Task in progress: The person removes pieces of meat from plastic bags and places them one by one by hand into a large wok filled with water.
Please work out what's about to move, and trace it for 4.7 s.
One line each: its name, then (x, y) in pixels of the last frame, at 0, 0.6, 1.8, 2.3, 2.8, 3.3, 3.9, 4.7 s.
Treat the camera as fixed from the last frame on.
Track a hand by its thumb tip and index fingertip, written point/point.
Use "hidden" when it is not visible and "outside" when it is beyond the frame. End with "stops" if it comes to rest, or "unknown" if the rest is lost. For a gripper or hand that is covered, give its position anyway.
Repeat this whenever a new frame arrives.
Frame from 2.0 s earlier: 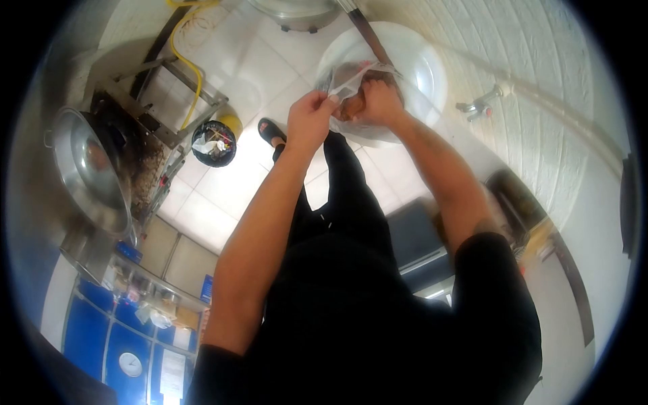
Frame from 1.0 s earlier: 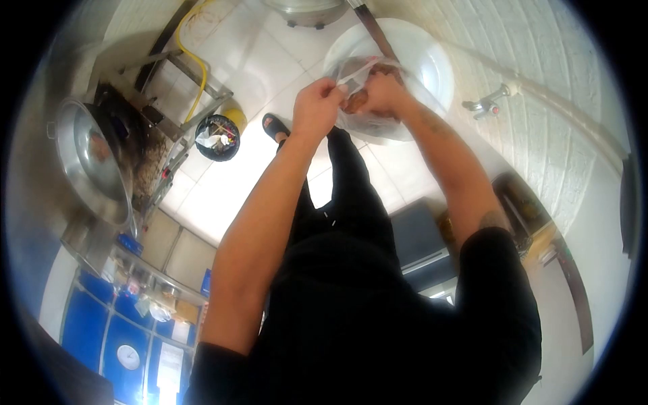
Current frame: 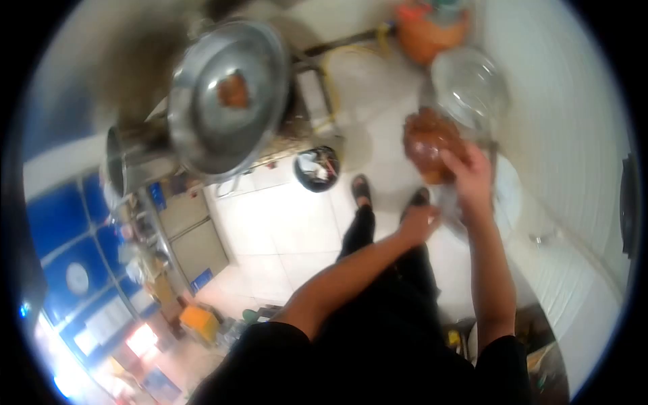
rounded brown meat piece: (432, 145) (276, 103) hidden hidden hidden (253, 89) stops
brown meat chunk: hidden hidden (463, 217) (460, 219) (457, 220) (481, 191) (272, 115) hidden
left hand: (438, 222)/(437, 210) (279, 259)/(283, 255) (483, 206)/(480, 209) (472, 217)/(466, 218) (471, 217)/(467, 218) (432, 219)/(431, 213) (294, 283)/(298, 283) (435, 221)/(430, 208)
right hand: (444, 150)/(445, 144) (239, 95)/(244, 92) (483, 231)/(485, 222) (478, 235)/(477, 233) (472, 240)/(472, 239) (494, 199)/(494, 196) (239, 109)/(248, 102) (509, 204)/(505, 206)

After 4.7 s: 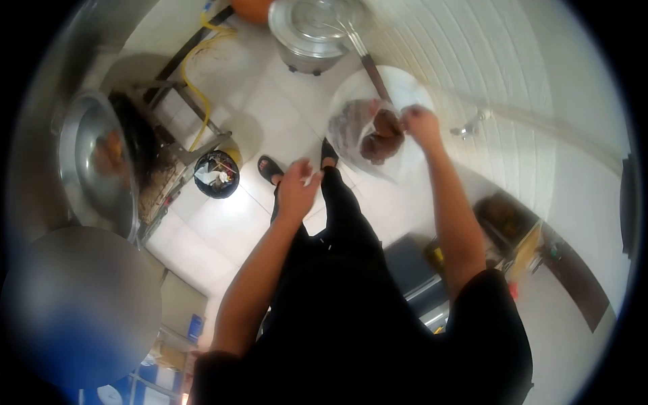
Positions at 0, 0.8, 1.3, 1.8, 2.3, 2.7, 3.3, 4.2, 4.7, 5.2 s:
clear plastic bag: (369, 136) (367, 136) (368, 135) (370, 137) (355, 143) (355, 143) (355, 143) (366, 136) stops
brown meat piece with bone: hidden (378, 146) (376, 148) (382, 151) (359, 129) (95, 184) (90, 211) hidden hidden hidden
broad brown meat piece: hidden hidden hidden hidden hidden hidden hidden (364, 137) (369, 137) (362, 120)
left hand: (319, 174)/(309, 163) (360, 137)/(355, 141) (356, 144)/(351, 146) (354, 145)/(349, 146) (302, 185)/(300, 182) (243, 270)/(247, 270) (243, 279)/(248, 277) (369, 120)/(366, 124) (367, 116)/(365, 120) (277, 192)/(275, 191)
right hand: (404, 111)/(401, 115) (392, 153)/(390, 147) (391, 165)/(389, 159) (392, 163)/(390, 150) (374, 134)/(366, 114) (103, 173)/(110, 154) (86, 178)/(87, 162) (387, 133)/(384, 125) (390, 126)/(390, 125) (361, 120)/(361, 110)

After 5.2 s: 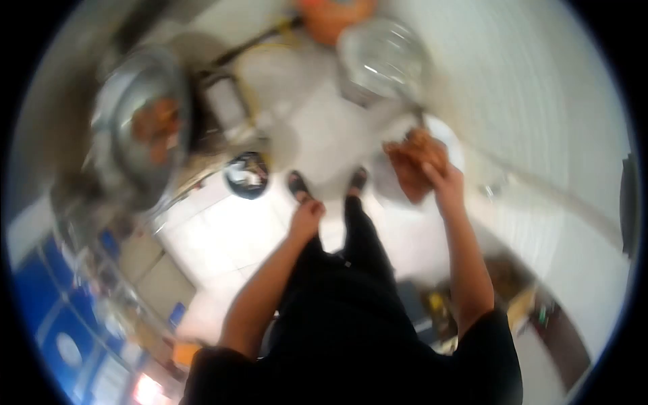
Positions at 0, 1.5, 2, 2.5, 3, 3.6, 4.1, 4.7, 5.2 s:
clear plastic bag: (397, 180) (397, 180) (401, 177) (407, 176) (407, 170) (407, 170) (407, 170) (414, 173) (418, 173)
broad brown meat piece: (415, 164) hidden hidden hidden (170, 86) (170, 86) (170, 86) hidden hidden
thick brown meat slab: hidden (428, 175) (416, 179) (434, 176) (220, 147) (157, 164) hidden hidden hidden
left hand: (323, 207)/(319, 206) (389, 190)/(379, 172) (419, 172)/(416, 175) (417, 175)/(412, 172) (271, 246)/(270, 244) (244, 272)/(246, 268) (345, 191)/(343, 183) (417, 168)/(414, 172) (427, 171)/(423, 173)
right hand: (426, 165)/(425, 157) (446, 182)/(447, 177) (432, 172)/(430, 171) (447, 188)/(450, 183) (226, 148)/(235, 137) (142, 159)/(149, 150) (461, 162)/(458, 164) (404, 177)/(406, 169) (394, 176)/(392, 170)

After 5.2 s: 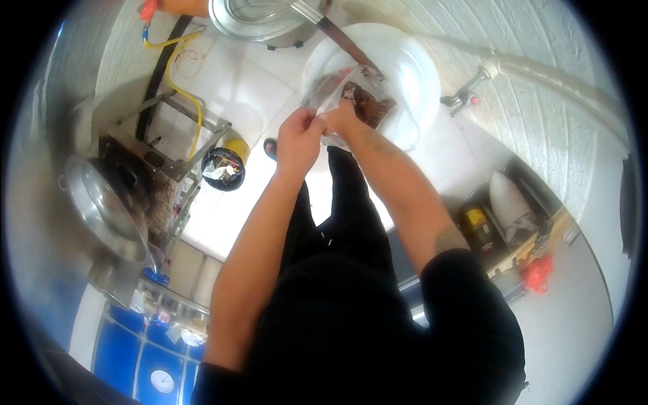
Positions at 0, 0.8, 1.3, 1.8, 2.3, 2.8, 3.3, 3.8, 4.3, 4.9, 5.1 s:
knobbly dark meat piece: (368, 107) (349, 122) (352, 126) (354, 119) (351, 118) (350, 112) (360, 112) (371, 100) (374, 111) (389, 114) (391, 119)
left hand: (323, 117)/(323, 122) (304, 129)/(304, 134) (310, 141)/(309, 146) (312, 134)/(312, 137) (312, 134)/(312, 137) (308, 117)/(311, 120) (310, 114)/(313, 118) (317, 117)/(319, 120) (327, 127)/(329, 129) stops
right hand: (321, 124)/(320, 116) (353, 148)/(349, 140) (352, 156)/(345, 144) (347, 136)/(365, 122) (346, 129)/(368, 118) (371, 120)/(367, 93) (375, 120)/(379, 99) (383, 117)/(385, 91) (380, 120)/(377, 113) (405, 116)/(392, 108) (415, 125)/(399, 117)

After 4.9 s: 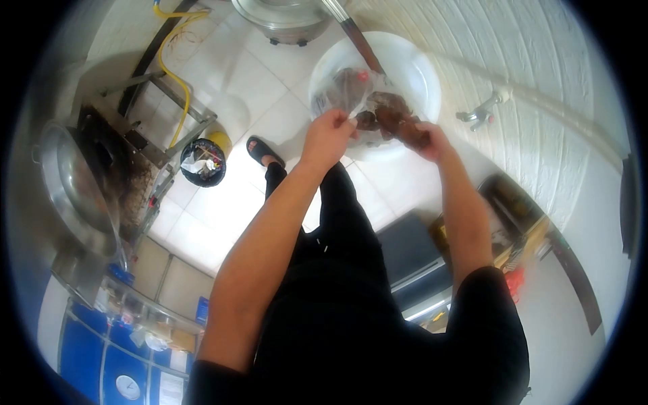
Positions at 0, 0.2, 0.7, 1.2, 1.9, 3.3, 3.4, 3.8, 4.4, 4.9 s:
clear plastic bag: (358, 106) (356, 104) (332, 134) (332, 134) (332, 134) (366, 106) (365, 106) (365, 111) (365, 115) (352, 114)
knobbly dark meat piece: (399, 122) (402, 127) (262, 120) (105, 207) (98, 197) hidden hidden hidden hidden (94, 190)
long bony meat piece: hidden hidden hidden hidden hidden (363, 100) (364, 101) (366, 95) (412, 119) (326, 109)
left hand: (352, 122)/(350, 125) (352, 126)/(350, 125) (235, 217)/(237, 211) (240, 289)/(245, 286) (263, 296)/(267, 291) (377, 86)/(374, 89) (379, 88)/(376, 90) (374, 85)/(372, 89) (364, 102)/(362, 97) (223, 222)/(224, 219)
right hand: (417, 126)/(404, 117) (427, 135)/(409, 126) (208, 175)/(181, 138) (80, 256)/(83, 251) (84, 235)/(74, 219) (384, 100)/(396, 94) (380, 98)/(391, 95) (379, 98)/(378, 97) (429, 141)/(436, 142) (318, 236)/(333, 224)

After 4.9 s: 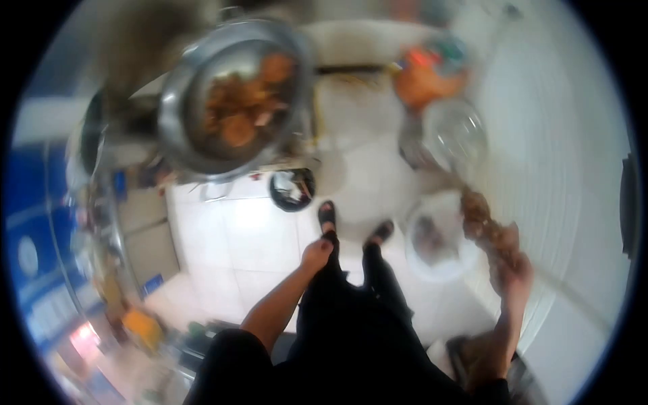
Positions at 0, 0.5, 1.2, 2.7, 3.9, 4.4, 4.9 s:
long bony meat piece: (492, 233) (283, 56) (246, 72) hidden (251, 78) (251, 78) hidden
small meat scrap: hidden hidden hidden (434, 250) (476, 241) (233, 129) hidden
left hand: (331, 245)/(326, 244) (281, 312)/(283, 311) (291, 327)/(297, 328) (471, 250)/(468, 251) (443, 251)/(444, 239) (256, 278)/(258, 275) (279, 264)/(280, 261)
right hand: (501, 263)/(506, 261) (276, 60)/(280, 56) (232, 60)/(239, 62) (444, 252)/(443, 250) (473, 245)/(479, 232) (234, 135)/(238, 114) (277, 101)/(285, 91)

